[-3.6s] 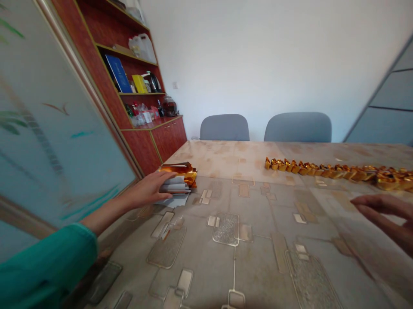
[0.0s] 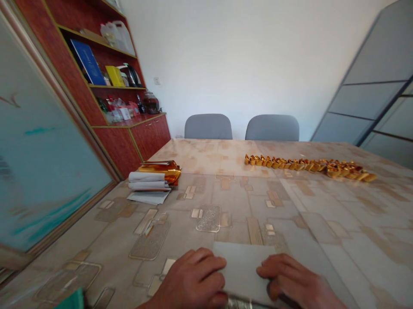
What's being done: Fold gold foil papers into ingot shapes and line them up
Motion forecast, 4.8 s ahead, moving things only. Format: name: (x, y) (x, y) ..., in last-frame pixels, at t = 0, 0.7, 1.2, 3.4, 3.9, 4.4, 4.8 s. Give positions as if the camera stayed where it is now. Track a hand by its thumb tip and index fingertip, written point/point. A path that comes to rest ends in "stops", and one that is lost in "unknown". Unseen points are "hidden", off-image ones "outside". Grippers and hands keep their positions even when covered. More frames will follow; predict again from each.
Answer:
gold foil paper sheet: (244, 270) (249, 261) (246, 262) (247, 262) (247, 260) (247, 259) (247, 252)
left hand: (225, 287)/(223, 288) (241, 284)/(243, 263) (240, 297)/(251, 278) outside/(226, 281) (229, 301)/(243, 283) (232, 281)/(233, 277) (228, 288)/(233, 276)
right hand: (272, 305)/outside (260, 257)/(266, 265) (261, 250)/(265, 262) unknown

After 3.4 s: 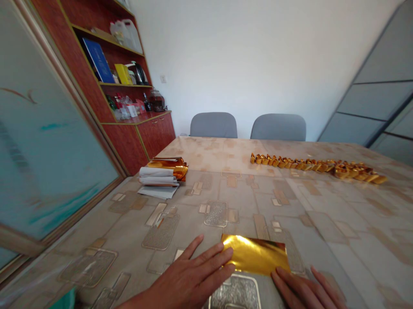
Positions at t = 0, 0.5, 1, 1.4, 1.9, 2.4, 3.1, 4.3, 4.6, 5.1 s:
gold foil paper sheet: (254, 256) (255, 254) (254, 253) (254, 247) (254, 246) (254, 254) (249, 257) (251, 255) (250, 257) (253, 256)
left hand: (218, 303)/(234, 272) (237, 291)/(250, 275) (240, 273)/(241, 270) (236, 279)/(241, 269) (229, 267)/(238, 265) (232, 263)/(232, 266) (222, 259)/(220, 261) (235, 264)/(239, 262) (237, 269)/(239, 265) (234, 279)/(245, 273)

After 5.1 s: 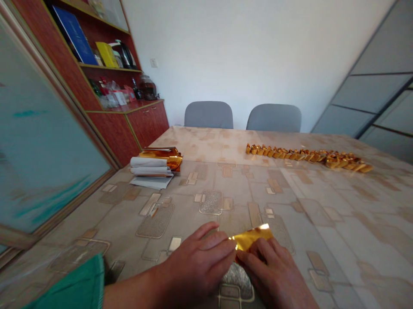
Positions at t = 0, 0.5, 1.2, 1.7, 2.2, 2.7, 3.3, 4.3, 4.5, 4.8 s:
gold foil paper sheet: (247, 240) (244, 242) (243, 244) (240, 246) (235, 241) (234, 253) (236, 256) (232, 267) (232, 273) (233, 282)
left hand: (228, 262)/(238, 256) (231, 289)/(233, 262) (230, 300)/(242, 264) (229, 307)/(240, 259) (218, 281)/(227, 243) (212, 295)/(224, 246) (212, 294)/(224, 244) (218, 283)/(230, 278) (219, 307)/(225, 284) (221, 300)/(228, 290)
right hand: (247, 259)/(237, 259) (244, 260)/(240, 262) (249, 260)/(241, 261) (248, 252)/(240, 242) (247, 264)/(245, 264) (226, 227)/(225, 231) (215, 228)/(216, 229) unknown

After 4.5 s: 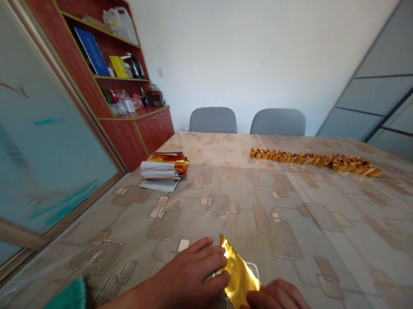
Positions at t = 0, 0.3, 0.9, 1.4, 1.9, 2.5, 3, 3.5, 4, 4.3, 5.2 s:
gold foil paper sheet: (239, 276) (241, 285) (238, 279) (238, 256) (235, 245) (233, 250) (231, 249) (232, 247) (235, 246) (239, 247) (242, 247)
left hand: outside/(233, 286) (229, 303)/(236, 293) (235, 294)/(245, 264) (228, 306)/(231, 289) (220, 260)/(224, 267) (224, 273)/(221, 281) (224, 258)/(213, 264) (226, 257)/(222, 260) (228, 275)/(236, 265) (229, 271)/(239, 264) (220, 271)/(236, 267)

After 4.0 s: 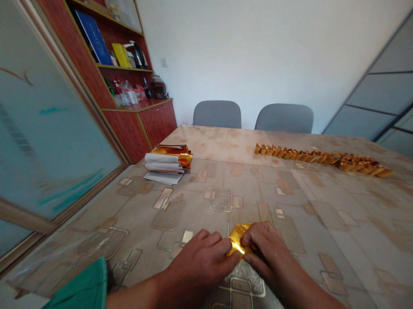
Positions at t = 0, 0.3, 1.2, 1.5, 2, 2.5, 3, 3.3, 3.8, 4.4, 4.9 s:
gold foil paper sheet: (238, 239) (242, 241) (245, 240) (242, 241) (245, 241) (241, 226) (243, 208) (247, 212) (241, 209) (240, 211) (244, 247)
left hand: (231, 266)/(239, 258) (233, 262)/(242, 257) (223, 263)/(239, 259) (222, 260)/(242, 260) (238, 256)/(243, 254) (230, 229)/(228, 235) (235, 216)/(229, 217) (236, 217)/(231, 219) (236, 216)/(228, 217) (228, 211)/(228, 213) (237, 238)/(234, 246)
right hand: (244, 250)/(245, 252) (248, 253)/(239, 236) (257, 255)/(252, 224) (256, 288)/(246, 242) (253, 228)/(248, 230) (250, 219)/(256, 223) (241, 224)/(232, 216) (241, 221)/(233, 217) (261, 222)/(242, 201) (250, 212)/(256, 216) (258, 257)/(257, 267)

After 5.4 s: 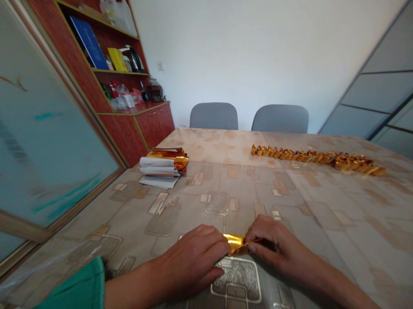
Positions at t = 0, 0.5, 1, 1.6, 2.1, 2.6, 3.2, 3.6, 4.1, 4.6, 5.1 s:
gold foil paper sheet: (236, 245) (241, 243) (240, 244) (240, 244) (244, 243) (244, 243) (243, 243) (235, 240) (237, 234) (243, 220) (241, 211)
left hand: (221, 268)/(232, 259) (217, 264)/(240, 254) (225, 265)/(242, 258) (222, 267)/(237, 265) (225, 273)/(243, 251) (226, 278)/(243, 251) (222, 293)/(243, 255) (239, 245)/(236, 236) (238, 239)/(234, 240) (235, 216)/(232, 223) (236, 208)/(235, 211)
right hand: (248, 243)/(248, 254) (248, 241)/(248, 246) (247, 242)/(246, 247) (247, 240)/(247, 243) (257, 258)/(246, 249) (262, 266)/(256, 242) (254, 282)/(245, 257) (248, 236)/(243, 236) (242, 236)/(245, 244) (265, 200)/(259, 205) (230, 220)/(231, 222)

